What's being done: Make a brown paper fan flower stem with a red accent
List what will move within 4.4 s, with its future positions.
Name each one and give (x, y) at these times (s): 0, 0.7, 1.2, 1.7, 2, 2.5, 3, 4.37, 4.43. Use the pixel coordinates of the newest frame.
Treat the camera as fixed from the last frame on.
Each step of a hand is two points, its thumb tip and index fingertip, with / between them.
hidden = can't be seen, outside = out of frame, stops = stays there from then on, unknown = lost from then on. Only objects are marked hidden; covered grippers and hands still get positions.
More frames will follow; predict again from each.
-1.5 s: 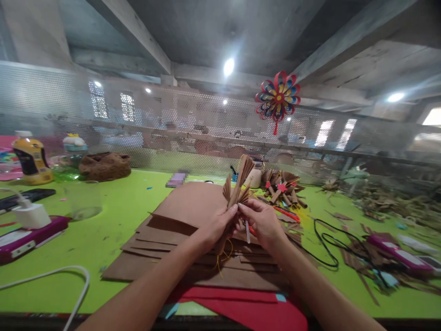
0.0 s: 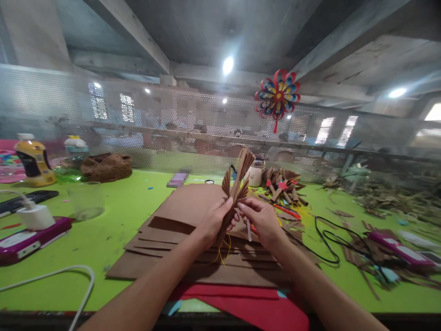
brown paper fan flower stem: (233, 198) (234, 198) (233, 196) (223, 195) (214, 192) (218, 190) (218, 194) (215, 194) (214, 196)
left hand: (233, 199)/(240, 209) (236, 200)/(239, 211) (233, 199)/(239, 211) (226, 194)/(231, 198) (216, 188)/(223, 192) (224, 189)/(226, 191) (224, 192)/(225, 195) (218, 194)/(220, 198) (217, 194)/(219, 198)
right hand: (239, 206)/(237, 206) (239, 204)/(237, 209) (240, 204)/(237, 209) (238, 206)/(238, 212) (222, 224)/(222, 234) (215, 230)/(223, 241) (214, 231)/(225, 246) (249, 207)/(242, 203) (252, 204)/(245, 200)

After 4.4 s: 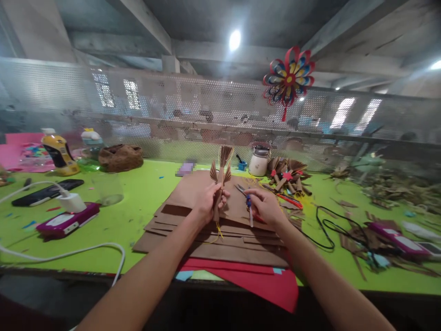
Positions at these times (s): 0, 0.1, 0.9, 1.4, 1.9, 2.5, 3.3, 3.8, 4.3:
brown paper fan flower stem: (220, 185) (219, 187) (216, 191) (215, 194) (214, 194) (221, 194) (223, 195) (220, 197) (219, 197)
right hand: (251, 197)/(245, 194) (253, 194)/(248, 191) (274, 181)/(270, 183) (251, 198)/(249, 198) (254, 195)/(250, 195) (249, 195)/(249, 202) (243, 204)/(239, 203) (242, 208)/(236, 208) (258, 194)/(252, 191)

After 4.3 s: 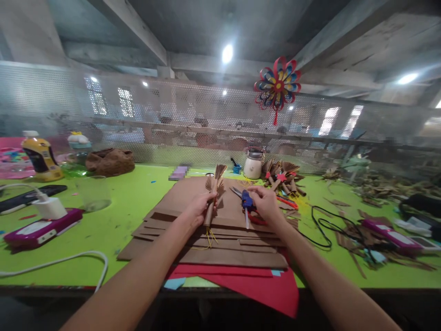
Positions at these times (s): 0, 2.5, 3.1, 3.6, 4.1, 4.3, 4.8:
brown paper fan flower stem: (213, 196) (137, 208) stops
stack of brown paper sheets: (214, 222) (214, 222) (211, 212) (206, 212) (210, 210) stops
large red paper sheet: (222, 270) (222, 270) (222, 270) (222, 270) (229, 258) (218, 243) (209, 229)
left hand: (217, 195)/(219, 197) (143, 191)/(140, 189) (175, 188)/(177, 187) (185, 282)/(198, 257) (191, 269)/(197, 263) (189, 255)/(194, 253) (184, 224)/(186, 217)
right hand: (254, 194)/(247, 192) (197, 262)/(196, 254) (203, 236)/(199, 240) (203, 229)/(200, 234) (222, 217)/(217, 222) (224, 221)/(218, 222) (233, 231)/(236, 230)

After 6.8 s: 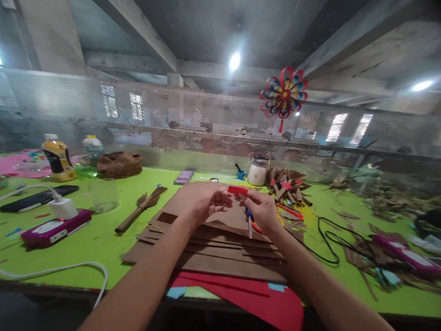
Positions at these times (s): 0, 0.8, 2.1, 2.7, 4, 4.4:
small red paper strip: (238, 190) (235, 195) (236, 200) (235, 200) (233, 209) (235, 215)
left hand: (225, 189)/(232, 198) (238, 199)/(242, 201) (239, 206)/(239, 206) (239, 208)/(239, 209) (235, 216)/(236, 217) (239, 222)/(242, 225)
right hand: (242, 197)/(237, 196) (239, 200)/(236, 200) (238, 203)/(239, 191) (238, 206)/(238, 192) (244, 218)/(236, 212) (245, 222)/(240, 221)

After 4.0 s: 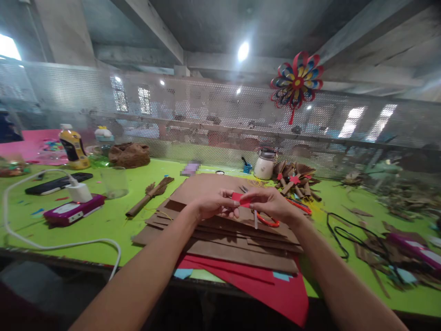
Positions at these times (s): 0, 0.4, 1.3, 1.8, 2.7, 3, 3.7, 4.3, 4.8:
small red paper strip: (238, 198) (241, 203) (239, 205) (240, 200) (244, 189) stops
left hand: (241, 205)/(242, 206) (244, 211)/(247, 214) (244, 210)/(245, 214) (240, 208)/(244, 208) (245, 194)/(242, 197) (245, 194)/(242, 198) (245, 195)/(241, 196) (245, 195)/(243, 202) (247, 195)/(242, 202)
right hand: (250, 207)/(242, 201) (250, 211)/(245, 210) (241, 204)/(245, 205) (242, 200)/(246, 201) (247, 191)/(249, 192) (246, 191)/(248, 193) (245, 189)/(249, 188) (245, 191)/(246, 198) (248, 190)/(244, 198)

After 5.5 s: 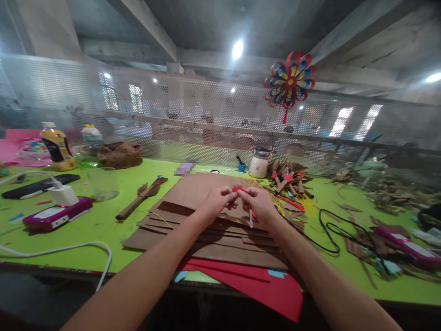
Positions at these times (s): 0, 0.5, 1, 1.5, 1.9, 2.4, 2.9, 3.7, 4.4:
small red paper strip: (237, 189) (239, 191) (241, 196) stops
left hand: (241, 193)/(235, 200) (237, 195)/(233, 199) (240, 198)/(238, 203) (242, 202)/(241, 207) (245, 202)/(245, 209) stops
right hand: (239, 192)/(244, 199) (244, 198)/(239, 188) (246, 205)/(242, 200) (249, 205)/(244, 202) (248, 198)/(248, 197) (247, 198)/(248, 197) (245, 198)/(246, 195) (242, 196)/(244, 185) (241, 198)/(240, 189)

